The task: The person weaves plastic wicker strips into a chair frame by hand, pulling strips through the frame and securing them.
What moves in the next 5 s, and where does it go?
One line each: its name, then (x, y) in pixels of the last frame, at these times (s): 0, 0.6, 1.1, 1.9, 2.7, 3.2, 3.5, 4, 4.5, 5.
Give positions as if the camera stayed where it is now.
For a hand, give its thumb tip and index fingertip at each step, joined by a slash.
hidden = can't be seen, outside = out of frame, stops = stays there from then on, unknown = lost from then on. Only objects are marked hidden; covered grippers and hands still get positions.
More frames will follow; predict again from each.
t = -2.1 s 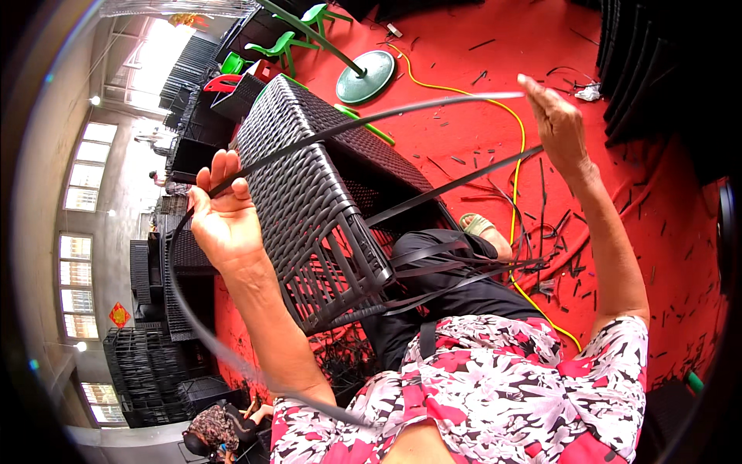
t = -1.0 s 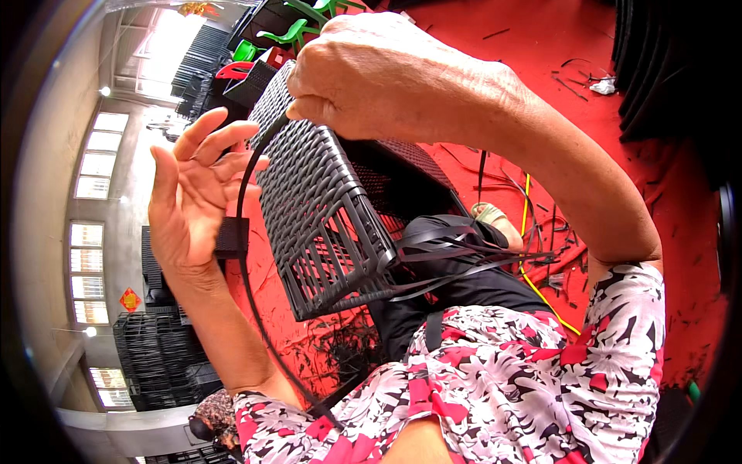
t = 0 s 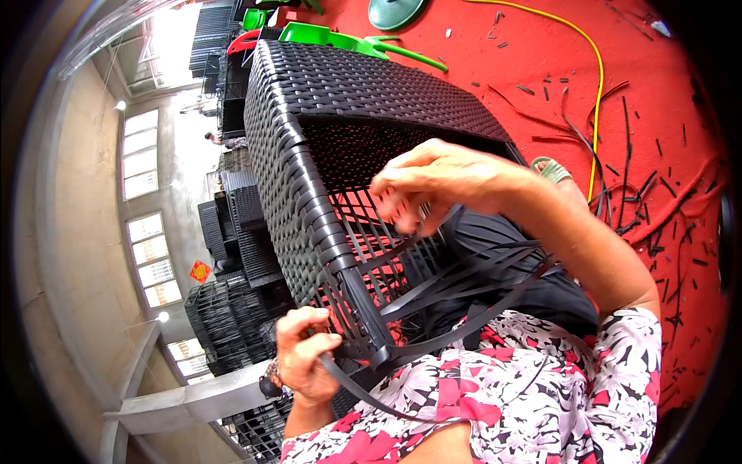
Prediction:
black woven wicker chair frame: (348, 174) (340, 201) (332, 220) (327, 218) (327, 218) (327, 218) (327, 218) (339, 181) (333, 195) (335, 182)
long black plastic wicker strip: (371, 398) (367, 400) (360, 385) (406, 317) (403, 276) (263, 281) (364, 240) (415, 236) (376, 214) (417, 206)
left hand: (335, 339)/(335, 333) (326, 357)/(319, 350) (327, 351)/(321, 342) (378, 319)/(369, 308) (365, 297)/(374, 309) (260, 285)/(299, 294) (354, 253)/(342, 241) (415, 235)/(412, 221) (326, 227)/(322, 224) (400, 218)/(396, 208)
right hand: (385, 173)/(380, 200) (307, 305)/(313, 247) (338, 307)/(316, 286) (468, 308)/(442, 300) (454, 238)/(447, 233) (256, 295)/(262, 265) (393, 247)/(389, 229) (437, 236)/(446, 229) (393, 213)/(382, 202) (434, 206)/(416, 194)

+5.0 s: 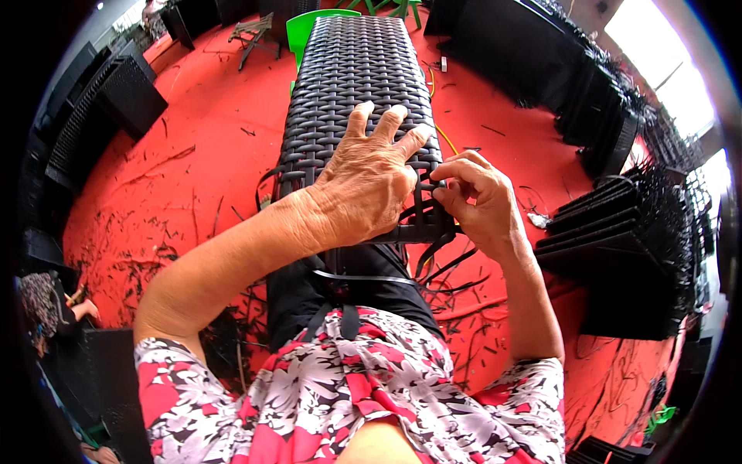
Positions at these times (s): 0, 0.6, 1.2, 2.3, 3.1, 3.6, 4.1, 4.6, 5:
black woven wicker chair frame: (362, 116) (357, 122) (350, 122) (353, 103) (334, 116) (334, 116) (334, 116) (350, 126) (361, 127)
long black plastic wicker strip: (427, 186) (408, 153) (379, 196) (355, 189) (313, 143) (316, 191) (308, 203) (247, 175) (308, 209)
left hand: (403, 184)/(398, 176) (378, 167)/(368, 163) (357, 199)/(352, 194) (328, 202)/(326, 191) (298, 172)/(277, 157) (296, 204)/(275, 212) (289, 194)/(286, 210) (175, 166)/(179, 168) (114, 248)/(117, 250)
right hand: (438, 194)/(437, 178) (429, 160)/(423, 159) (392, 191)/(391, 185) (369, 187)/(372, 191) (338, 167)/(330, 158) (344, 196)/(339, 192) (329, 206)/(328, 203) (411, 150)/(412, 127) (473, 223)/(472, 212)

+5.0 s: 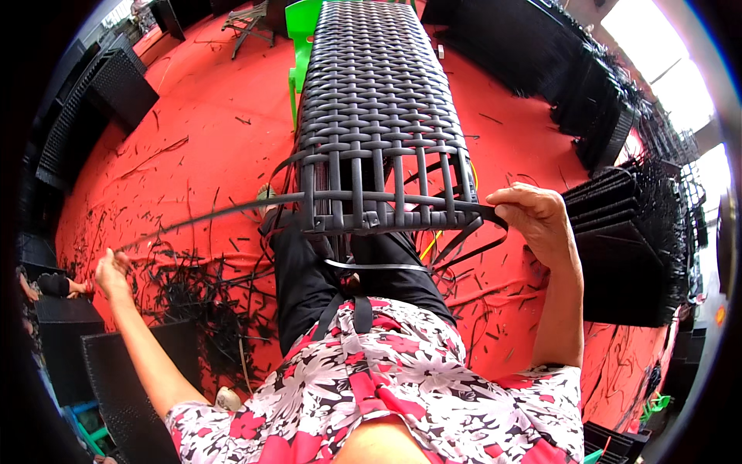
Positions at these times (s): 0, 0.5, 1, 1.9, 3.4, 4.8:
long black plastic wicker strip: (319, 196) (383, 190) (361, 167) (395, 166) (396, 178) (374, 167)
left hand: (108, 247)/(111, 248) (298, 195)/(299, 202) (183, 169)/(174, 184) (203, 187)/(206, 178) (230, 163)/(222, 166) (276, 192)/(273, 177)
right hand: (496, 210)/(493, 199) (500, 165)/(494, 162) (502, 155)/(497, 149) (507, 154)/(500, 136) (484, 180)/(481, 177) (479, 172)/(479, 164)

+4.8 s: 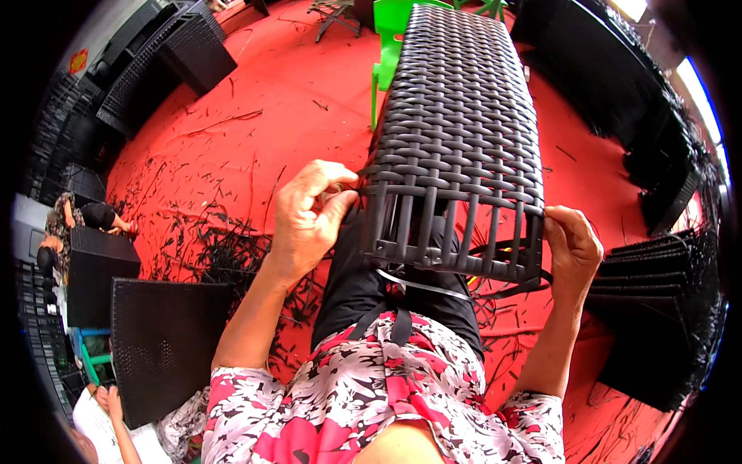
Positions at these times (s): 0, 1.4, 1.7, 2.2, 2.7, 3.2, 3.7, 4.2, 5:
black woven wicker chair frame: (458, 133) (448, 110) (467, 102) (444, 102) (444, 122) (460, 142) (452, 138) (447, 144) (440, 146)
long black plastic wicker strip: (452, 195) (420, 163) (434, 145) (417, 140) (416, 154) (415, 170) (428, 173) (436, 177) (425, 188)
left hand: (354, 196)/(354, 182) (410, 187)/(403, 176) (426, 175)/(420, 167) (406, 140)/(396, 150) (380, 180)/(385, 170) (389, 194)/(393, 185) (401, 195)/(396, 186) (407, 200)/(406, 190) (394, 203)/(393, 203)
right hand: (546, 220)/(548, 212) (424, 232)/(414, 151) (456, 176)/(426, 118) (431, 154)/(406, 111) (420, 146)/(387, 109) (449, 152)/(429, 118) (440, 155)/(426, 131) (444, 169)/(431, 135) (441, 198)/(417, 167)

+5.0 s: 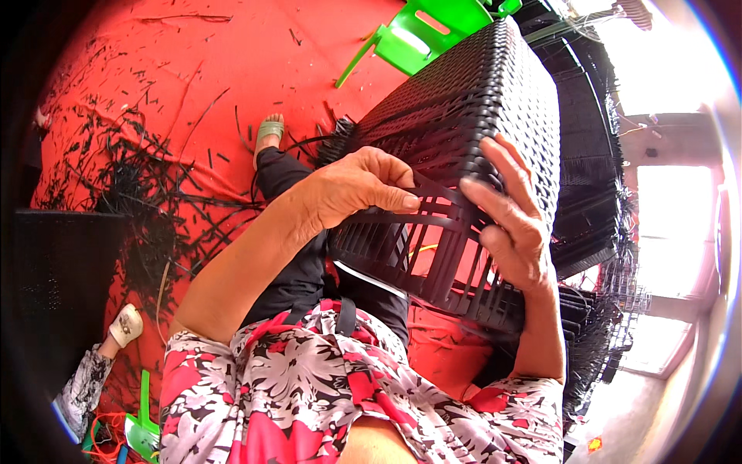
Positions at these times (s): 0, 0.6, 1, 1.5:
black woven wicker chair frame: (464, 157) (523, 181) (511, 186) (491, 170)
long black plastic wicker strip: (435, 193) (463, 209) (482, 220) (488, 224)
left hand: (418, 206)/(408, 201) (471, 205)/(474, 123) (463, 206)/(464, 135) (436, 193)/(453, 143)
right hand: (476, 225)/(466, 182) (462, 202)/(489, 130) (540, 234)/(513, 207) (504, 250)/(505, 245)

